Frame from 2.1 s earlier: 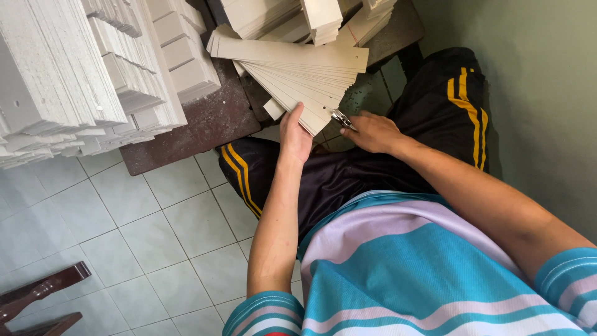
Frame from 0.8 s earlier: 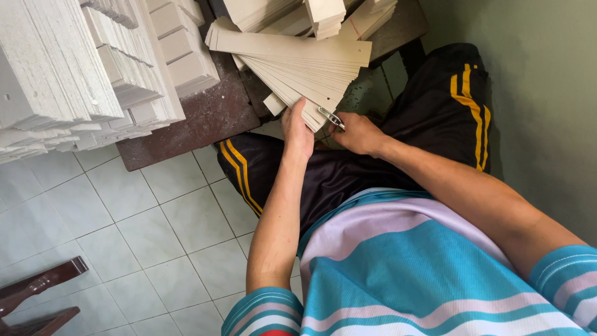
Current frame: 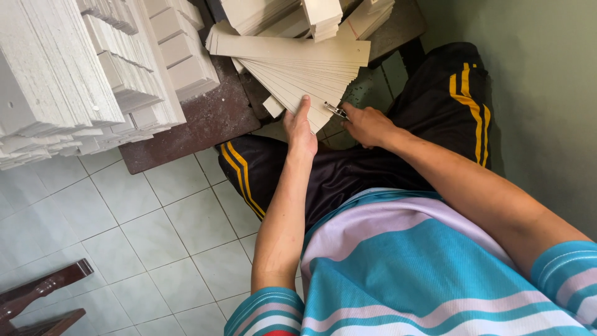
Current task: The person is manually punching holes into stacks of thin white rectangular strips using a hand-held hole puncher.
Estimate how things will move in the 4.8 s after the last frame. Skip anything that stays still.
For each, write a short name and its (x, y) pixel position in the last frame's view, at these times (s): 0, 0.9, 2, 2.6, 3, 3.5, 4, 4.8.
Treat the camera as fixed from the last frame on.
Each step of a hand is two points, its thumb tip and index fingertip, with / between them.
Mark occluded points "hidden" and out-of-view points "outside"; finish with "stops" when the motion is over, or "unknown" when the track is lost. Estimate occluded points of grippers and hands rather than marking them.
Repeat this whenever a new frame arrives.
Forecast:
right hand: (343, 125)/(344, 120) (332, 132)/(338, 139) (342, 125)/(354, 126) (344, 127)/(358, 133) (342, 126)/(357, 134) (333, 132)/(343, 140) (328, 135)/(332, 137) (344, 124)/(353, 124)

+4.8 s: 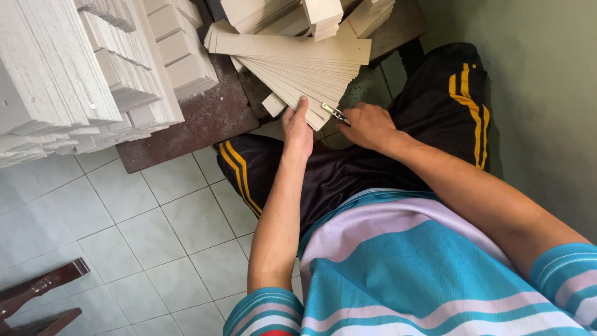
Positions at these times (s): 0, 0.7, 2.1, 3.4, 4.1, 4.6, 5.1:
right hand: (344, 124)/(352, 124) (342, 126)/(357, 130) (332, 136)/(329, 135) (341, 128)/(358, 132) (335, 132)/(346, 141) (330, 130)/(339, 137) (333, 137)/(330, 137)

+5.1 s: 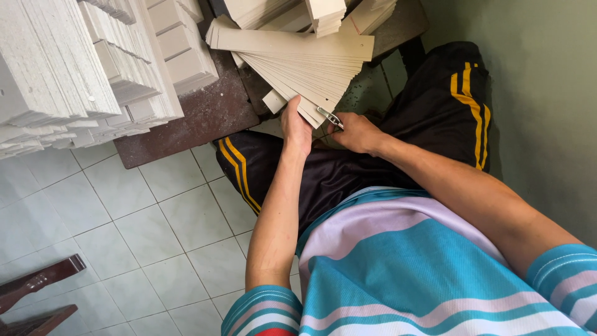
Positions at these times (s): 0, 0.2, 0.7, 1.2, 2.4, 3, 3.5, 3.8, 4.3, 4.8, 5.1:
metal hand-held hole puncher: (331, 118) (335, 116) (336, 114) (329, 124) (328, 121) (329, 119) (354, 111) (381, 70) (377, 42) (361, 77) (353, 100)
bunch of thin white strips: (296, 63) (295, 62) (294, 64) (295, 64) (296, 63) (296, 62) (295, 61) (296, 60) (290, 58) (276, 64) (267, 70)
left hand: (299, 92)/(300, 90) (301, 91)/(303, 90) (302, 97)/(302, 97) (303, 94)/(303, 95) (306, 88)/(306, 90) (304, 88)/(304, 90) (290, 76)/(306, 84) (294, 72)/(309, 82) (304, 74)/(317, 74) (320, 72)/(314, 76) (303, 92)/(301, 92)
right hand: (332, 134)/(330, 134) (334, 132)/(335, 130) (338, 125)/(344, 127) (329, 135)/(343, 140) (332, 136)/(328, 135) (329, 133)/(341, 136) (354, 124)/(357, 127) (371, 86)/(381, 100) (367, 49)/(357, 53) (349, 88)/(342, 86) (340, 109)/(336, 107)

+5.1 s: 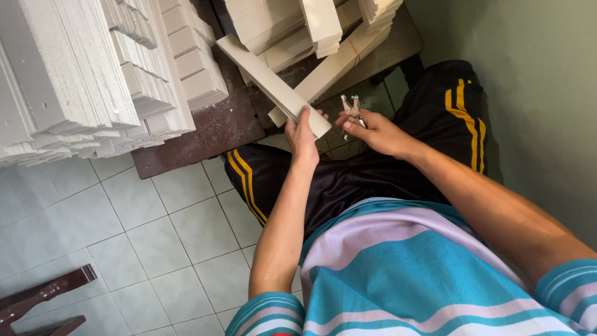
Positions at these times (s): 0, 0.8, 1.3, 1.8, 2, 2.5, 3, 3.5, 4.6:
metal hand-held hole puncher: (353, 114) (417, 94) (417, 83) (414, 83) stops
bunch of thin white strips: (274, 87) (247, 29) (252, 6) (254, 2) outside (247, 14) outside outside (163, 47)
left hand: (307, 107)/(305, 107) (271, 68)/(264, 74) (254, 41)/(238, 33) (258, 28)/(241, 16) (255, 18)/(238, 3) outside outside outside (195, 76)/(166, 53)
right hand: (340, 122)/(337, 120) (416, 99)/(415, 83) (416, 89)/(418, 76) (414, 90)/(415, 78) stops

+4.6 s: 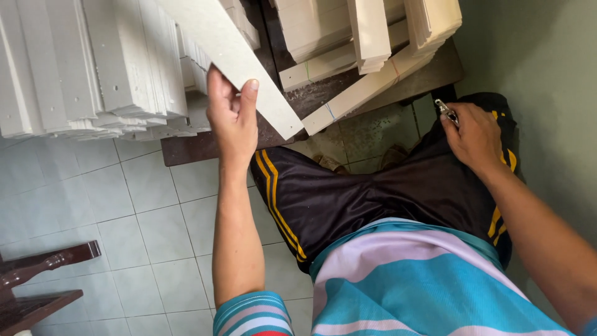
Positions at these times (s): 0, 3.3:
bunch of thin white strips: (229, 51) (32, 50)
left hand: (252, 81)/(229, 57) outside

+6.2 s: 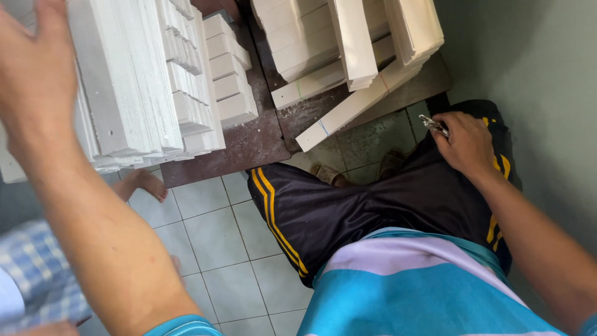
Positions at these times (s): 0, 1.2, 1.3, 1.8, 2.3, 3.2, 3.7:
metal hand-held hole puncher: (434, 125) (430, 125) (430, 124) (432, 125) (430, 128) (427, 132) (376, 172)
bunch of thin white strips: (354, 33) (342, 21) (341, 20) (331, 22) (279, 99) (304, 113) (305, 115)
right hand: (437, 131)/(437, 119) (433, 131)/(435, 121) (433, 131)/(435, 121) (433, 131)/(436, 121) (432, 135)/(433, 121) (430, 138)/(430, 125) (369, 184)/(374, 181)

